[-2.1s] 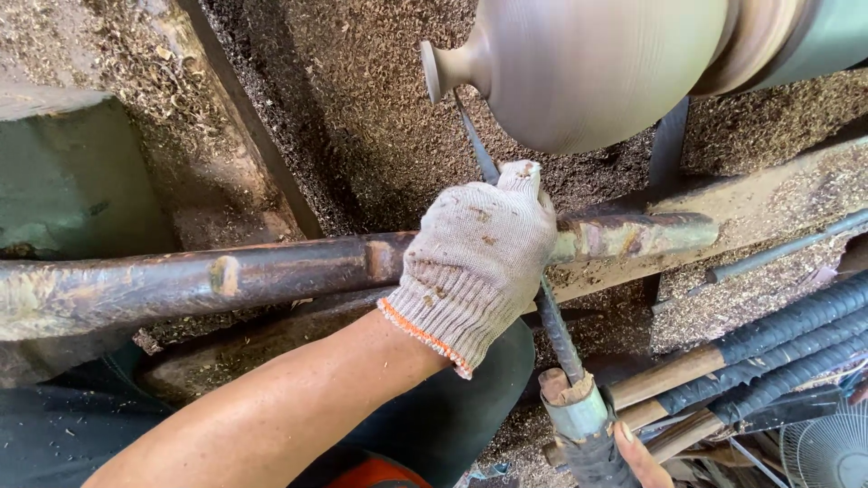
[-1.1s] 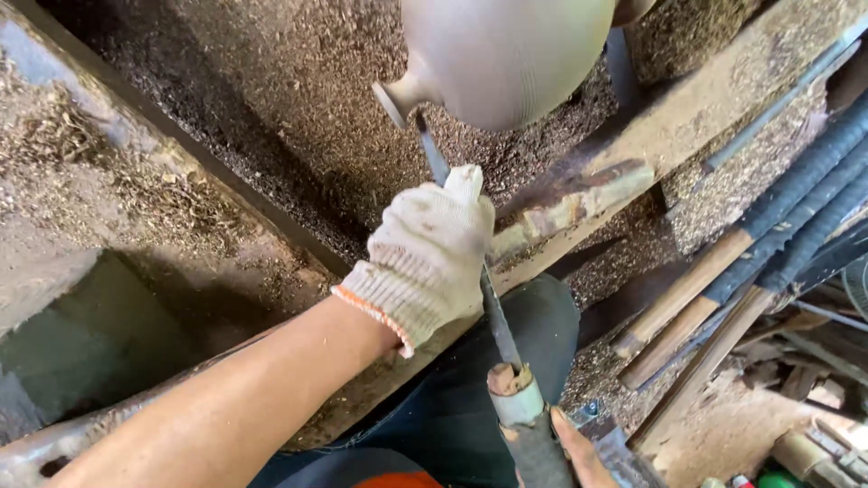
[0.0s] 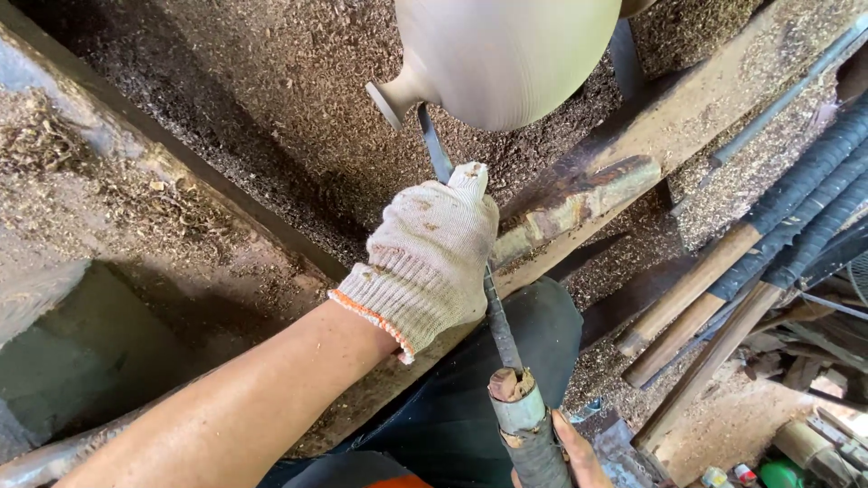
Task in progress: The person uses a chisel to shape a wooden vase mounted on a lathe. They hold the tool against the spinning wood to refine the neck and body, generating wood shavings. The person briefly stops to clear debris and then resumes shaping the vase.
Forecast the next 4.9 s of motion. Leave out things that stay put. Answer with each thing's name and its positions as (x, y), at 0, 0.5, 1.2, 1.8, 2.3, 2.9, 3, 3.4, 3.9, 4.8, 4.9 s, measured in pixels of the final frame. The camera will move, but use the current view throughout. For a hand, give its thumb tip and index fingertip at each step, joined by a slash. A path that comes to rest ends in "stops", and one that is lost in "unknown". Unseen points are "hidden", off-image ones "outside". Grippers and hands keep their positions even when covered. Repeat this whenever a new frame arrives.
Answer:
left hand: (473, 270)/(469, 203) (467, 268)/(467, 204) (475, 255)/(474, 192) (474, 255)/(471, 194) (471, 273)/(465, 199) (468, 268)/(463, 201) (470, 266)/(461, 194) (467, 260)/(461, 195) (464, 271)/(454, 216) (463, 276)/(453, 207) (462, 273)/(454, 208)

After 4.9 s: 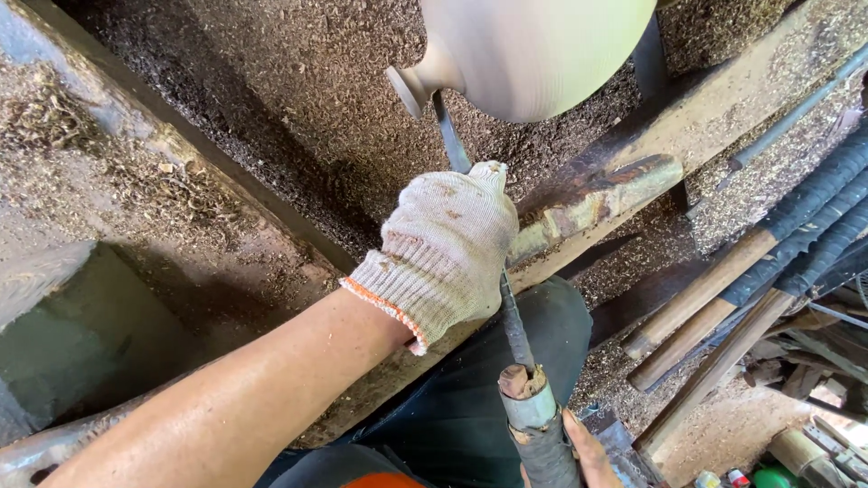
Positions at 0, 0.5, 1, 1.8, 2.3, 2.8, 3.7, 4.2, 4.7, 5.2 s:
long turning chisel with wrapped handle: (513, 319) (513, 323) (515, 322) (508, 316) (510, 315) (510, 316) (512, 319) (525, 321) (528, 364) outside
notched wooden tool rest bar: (534, 239) (534, 239) (534, 239) (534, 239) (534, 239) (534, 239) (534, 239) (534, 239) (328, 291) (249, 248)
left hand: (485, 277)/(480, 211) (484, 275)/(484, 224) (488, 272)/(487, 214) (480, 273)/(483, 221) (479, 271)/(479, 220) (486, 269)/(484, 219) (480, 274)/(481, 214) (509, 237)/(505, 202) (227, 355)/(246, 296) (144, 264)/(144, 237)
right hand: (570, 420)/(547, 406) (567, 417)/(540, 417) (571, 417)/(540, 416) (562, 417)/(526, 411) (567, 420)/(549, 404) (564, 444)/(538, 431) (570, 421)/(529, 423) (581, 443)/(552, 432) (562, 461)/(549, 440) (480, 471)/(573, 459)

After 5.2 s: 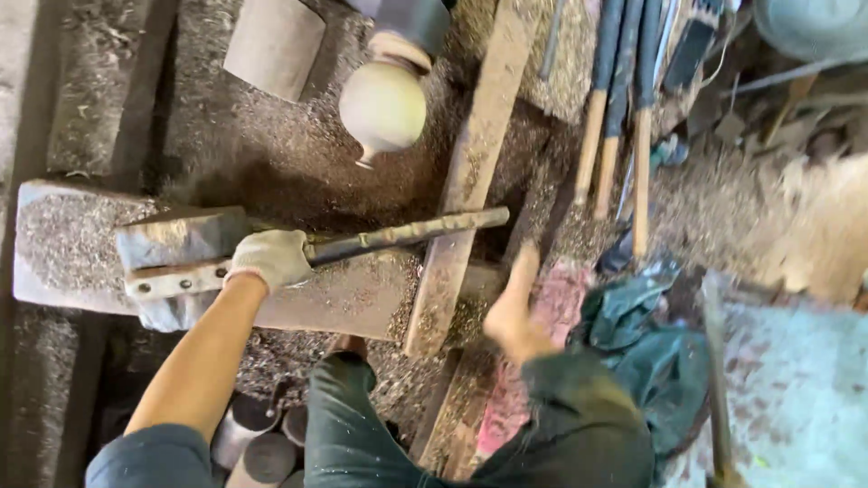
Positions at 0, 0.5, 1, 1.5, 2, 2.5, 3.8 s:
long turning chisel with wrapped handle: (719, 413) (483, 333) (449, 312) (446, 288) (434, 280) (432, 275) (438, 271)
notched wooden tool rest bar: (325, 252) (368, 226) stops
left hand: (299, 271)/(295, 267) (412, 334)/(394, 276) (454, 272)/(467, 237) (420, 232)/(441, 208) (412, 236)/(411, 228) (411, 239)/(411, 219) (412, 235)/(410, 218)
right hand: (508, 305)/(536, 262) (532, 450)/(518, 394) (505, 385)/(494, 353) (492, 385)/(478, 342) (451, 390)/(468, 332) (458, 384)/(466, 329) (478, 375)/(480, 321)

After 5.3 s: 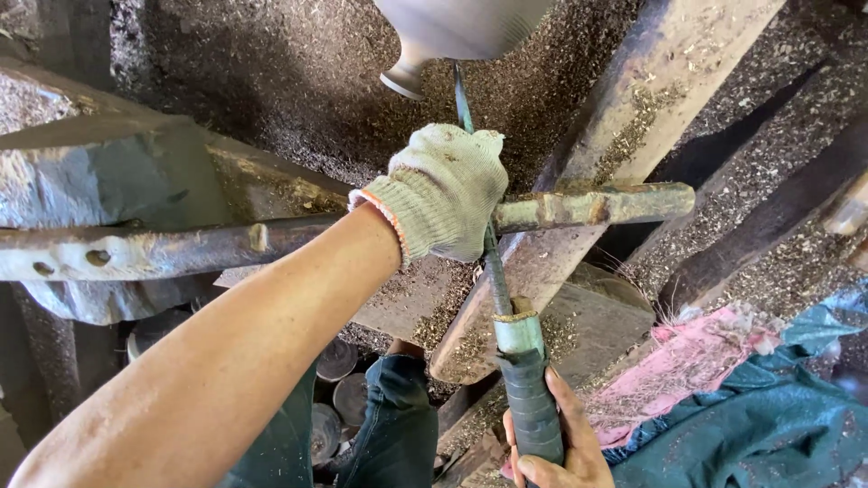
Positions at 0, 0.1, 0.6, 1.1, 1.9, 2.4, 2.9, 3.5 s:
long turning chisel with wrapped handle: (499, 287) (500, 286) (508, 277) (513, 276) (501, 287) (485, 292) (492, 291) (504, 286)
left hand: (464, 226)/(470, 179) (464, 227)/(468, 186) (471, 225)/(470, 188) (474, 231)/(464, 195) (462, 229)/(469, 197) (458, 234)/(473, 186) (460, 236)/(468, 195) (466, 238)/(463, 199)
right hand: (526, 464)/(551, 372) (531, 460)/(555, 371) (549, 448)/(569, 363) (563, 441)/(574, 358) (524, 468)/(552, 380) (486, 479)/(526, 394) (506, 471)/(538, 388) (542, 464)/(566, 376)

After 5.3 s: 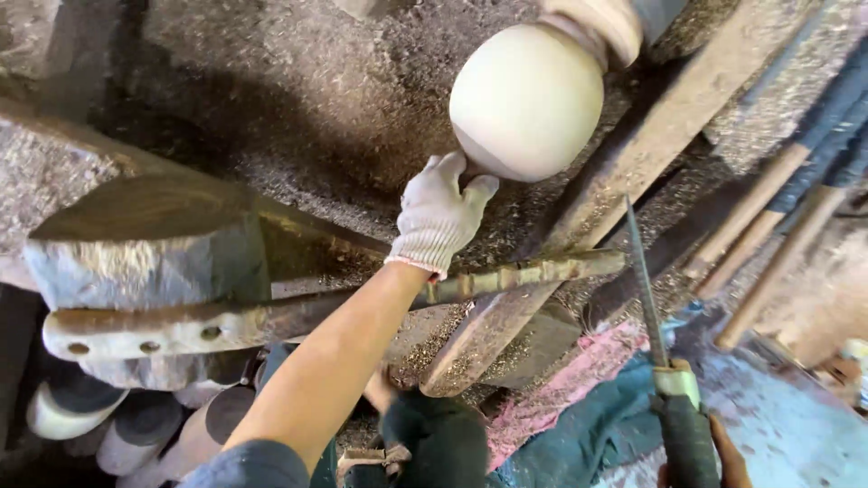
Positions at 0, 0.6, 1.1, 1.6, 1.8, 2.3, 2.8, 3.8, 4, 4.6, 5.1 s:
long turning chisel with wrapped handle: (656, 342) (676, 349) (694, 357) (727, 321) (650, 305) (655, 252) (625, 269) (615, 260) (614, 260) (608, 262) (606, 259)
notched wooden tool rest bar: (325, 309) (325, 309) (336, 289) (422, 292) (452, 288) (475, 284) (442, 315) stops
left hand: (494, 181)/(473, 171) (505, 203)/(453, 134) (431, 319)/(397, 269) (413, 330)/(393, 333) (447, 341)/(417, 328) (462, 291)/(455, 280) (524, 232)/(516, 211) (523, 232)/(508, 211) (527, 234)/(508, 209) (526, 232)/(510, 211) (539, 249)/(511, 207)
right hand: (728, 456)/(675, 456) (685, 452)/(713, 378) (736, 428)/(716, 351) (769, 353)/(737, 381) (712, 327)/(681, 348) (712, 295)/(692, 306) (728, 359)/(685, 283) (710, 346)/(668, 271) (710, 347)/(673, 277) (703, 349)/(673, 277) (703, 348)/(672, 269)

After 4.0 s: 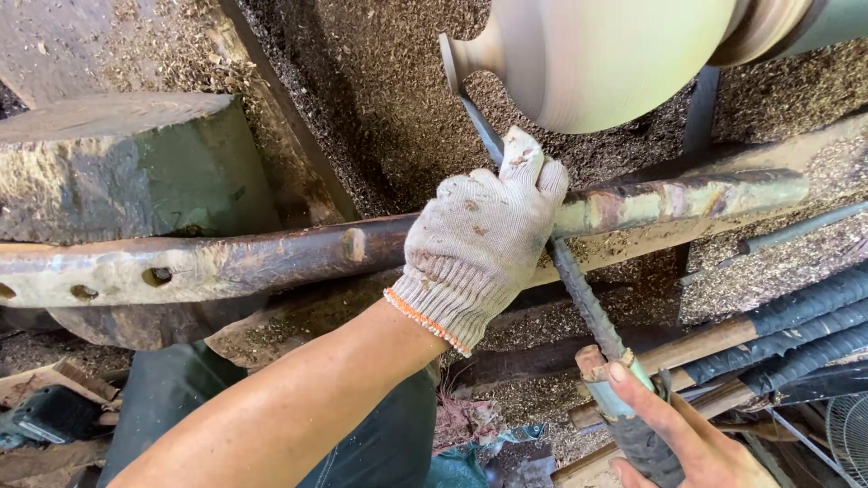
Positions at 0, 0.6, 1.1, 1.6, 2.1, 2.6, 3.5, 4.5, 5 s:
long turning chisel with wrapped handle: (594, 314) (585, 314) (582, 310) (592, 311) (584, 314) (579, 312) (584, 305) (555, 324) (551, 320)
left hand: (537, 218)/(542, 172) (538, 215)/(543, 174) (537, 247)/(548, 170) (540, 214)/(544, 172) (536, 214)/(545, 167) (531, 240)/(547, 165) (535, 221)/(538, 176) (526, 223)/(528, 198) (517, 247)/(523, 209)
right hand: (615, 470)/(619, 373) (606, 468)/(619, 373) (604, 468)/(618, 366) (623, 467)/(630, 371) (612, 468)/(623, 371) (604, 466)/(616, 366) (619, 463)/(623, 366) (557, 479)/(575, 384) (551, 464)/(566, 378)

